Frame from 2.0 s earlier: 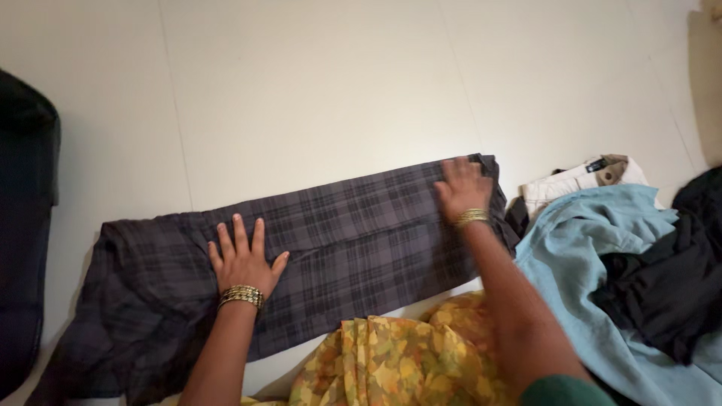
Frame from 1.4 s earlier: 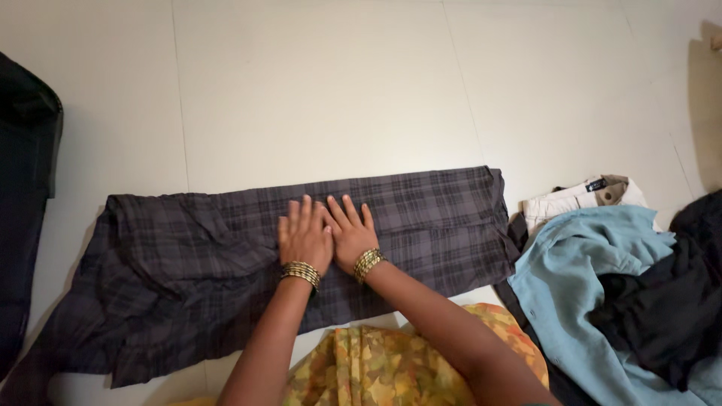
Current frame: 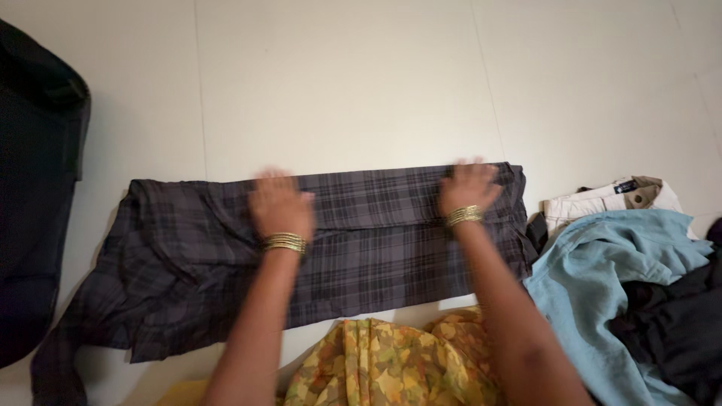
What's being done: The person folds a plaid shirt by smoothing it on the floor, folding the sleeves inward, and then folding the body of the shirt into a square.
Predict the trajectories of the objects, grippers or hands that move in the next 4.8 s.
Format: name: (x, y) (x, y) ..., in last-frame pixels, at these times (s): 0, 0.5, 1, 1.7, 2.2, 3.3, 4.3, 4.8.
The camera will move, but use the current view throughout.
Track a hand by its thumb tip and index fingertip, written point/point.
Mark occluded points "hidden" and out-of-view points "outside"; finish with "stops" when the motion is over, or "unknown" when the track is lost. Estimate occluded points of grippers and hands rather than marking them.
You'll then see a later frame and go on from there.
dark grey plaid shirt: (310, 250) (310, 250) (310, 250) (310, 250) (310, 250) (310, 250) (301, 271) (296, 297)
left hand: (310, 191)/(283, 166) (281, 201)/(244, 182) (336, 218)/(311, 192) (272, 202)/(233, 182) (399, 212)/(389, 191) (321, 266)/(292, 232) (88, 334)/(81, 331) (94, 342)/(104, 328)
right hand: (445, 180)/(462, 160) (412, 184)/(426, 160) (392, 212)/(399, 183) (446, 184)/(461, 160) (366, 229)/(360, 195) (474, 238)/(487, 210) (322, 341)/(324, 287) (321, 347)/(325, 290)

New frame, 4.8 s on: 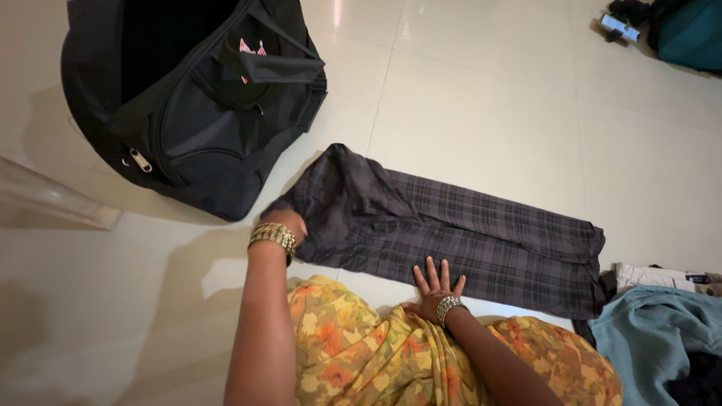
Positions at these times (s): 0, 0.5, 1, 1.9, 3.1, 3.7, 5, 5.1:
dark grey plaid shirt: (423, 231) (426, 232) (426, 216) (420, 197) (416, 213) (425, 222) (410, 205) (412, 206)
left hand: (289, 212)/(293, 209) (298, 219)/(301, 212) (317, 150)/(315, 143) (363, 149)/(365, 137) (487, 274)/(492, 256) (372, 213)/(363, 197) (341, 184)/(341, 185) (340, 181)/(340, 181)
right hand: (401, 306)/(415, 268) (400, 304)/(416, 265) (409, 224)/(417, 215) (418, 201)/(420, 183) (523, 280)/(530, 241) (590, 215)/(577, 226) (676, 132)/(674, 125) (674, 130)/(674, 122)

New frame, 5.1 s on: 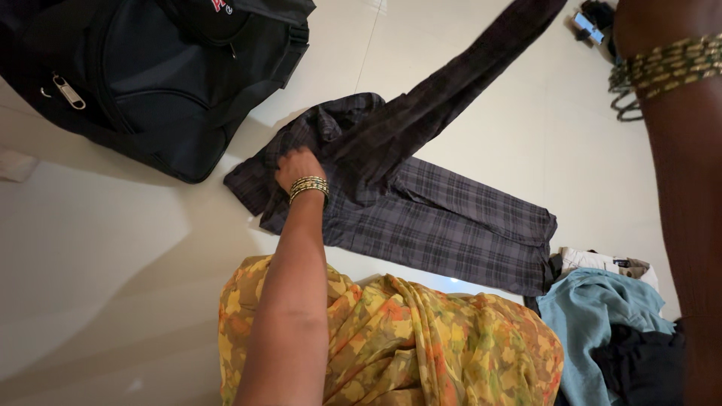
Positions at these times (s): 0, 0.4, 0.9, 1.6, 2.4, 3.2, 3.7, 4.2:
dark grey plaid shirt: (386, 192) (384, 192) (381, 205) (379, 198) (407, 199) (394, 200) (384, 203) (379, 195)
left hand: (307, 159)/(306, 159) (370, 209)/(367, 208) (308, 193)/(314, 197) (286, 196)/(283, 201) (285, 208)/(283, 187) (276, 187)/(270, 183) (315, 202)/(306, 193) (310, 197)/(293, 187)
right hand: (650, 133)/(651, 124) (663, 137)/(666, 128) (554, 252)/(546, 243) (517, 265)/(517, 253) (521, 253)/(539, 262) (518, 254)/(526, 260) (513, 255)/(528, 259) (516, 248)/(521, 258)

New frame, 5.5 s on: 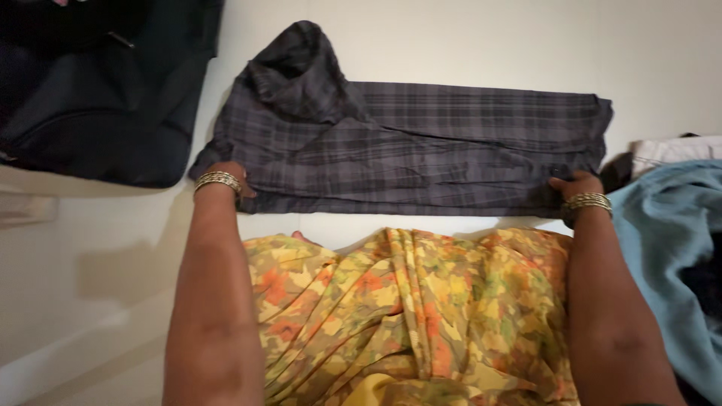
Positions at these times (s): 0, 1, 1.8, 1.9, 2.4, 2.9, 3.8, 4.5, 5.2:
dark grey plaid shirt: (395, 147) (391, 151) (385, 152) (385, 152) (368, 156) (385, 154) (389, 157) (391, 155) (379, 148)
left hand: (253, 199)/(243, 180) (274, 185)/(277, 183) (269, 211)/(280, 201) (276, 220)/(281, 201) (422, 178)/(415, 160) (365, 169)/(339, 146) (361, 160)/(342, 134) (277, 220)/(296, 191) (236, 225)/(238, 224)
right hand: (548, 180)/(575, 171) (553, 175)/(571, 182) (561, 177)/(576, 178) (560, 177)/(576, 177) (395, 191)/(395, 168) (464, 171)/(483, 149) (411, 186)/(415, 161) (414, 188)/(417, 162) (411, 182)/(414, 158)

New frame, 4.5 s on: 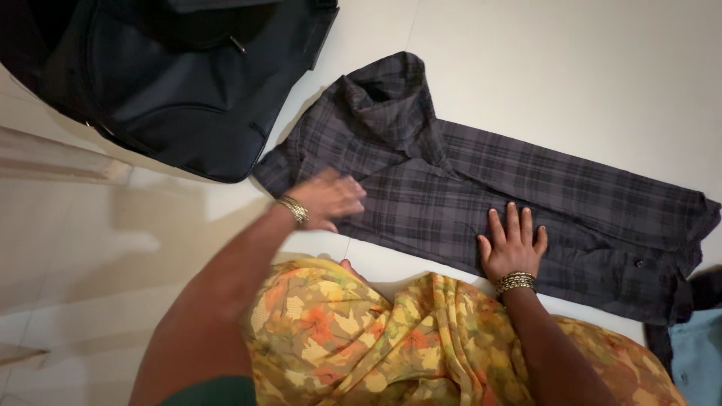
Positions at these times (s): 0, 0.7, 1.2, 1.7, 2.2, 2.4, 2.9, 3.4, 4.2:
dark grey plaid shirt: (468, 197) (455, 185) (455, 187) (452, 184) (453, 183) (453, 183) (447, 183) (451, 188) (439, 193)
left hand: (333, 233)/(359, 208) (287, 220)/(288, 219) (281, 210)/(283, 209) (284, 212)/(281, 205) (283, 211)/(284, 210) (279, 207)/(285, 205) (291, 208)/(286, 192) (307, 212)/(311, 210) (465, 238)/(470, 204)
right hand: (481, 236)/(492, 210) (479, 230)/(490, 204) (478, 228)/(489, 205) (478, 228)/(489, 205) (478, 228)/(489, 205) (479, 229)/(490, 206) (479, 230)/(490, 206) (479, 233)/(490, 209) (459, 238)/(465, 215)

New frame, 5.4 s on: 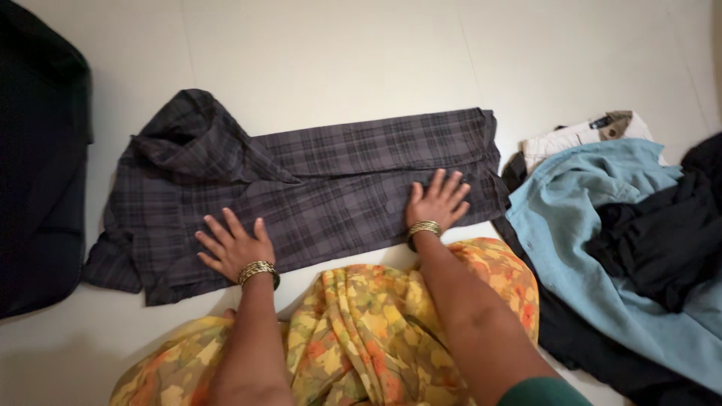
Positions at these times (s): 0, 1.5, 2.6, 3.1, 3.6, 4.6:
dark grey plaid shirt: (293, 197) (292, 201) (289, 198) (288, 202) (313, 199) (321, 204)
left hand: (264, 222)/(229, 209) (119, 158)/(93, 154) (89, 116)/(80, 126) (156, 210)/(164, 197) (264, 280)/(276, 272) (262, 245)/(239, 222)
right hand: (417, 183)/(443, 169) (292, 229)/(293, 201) (287, 229)/(285, 200) (291, 226)/(290, 199) (284, 221)/(291, 206) (304, 271)/(300, 236)

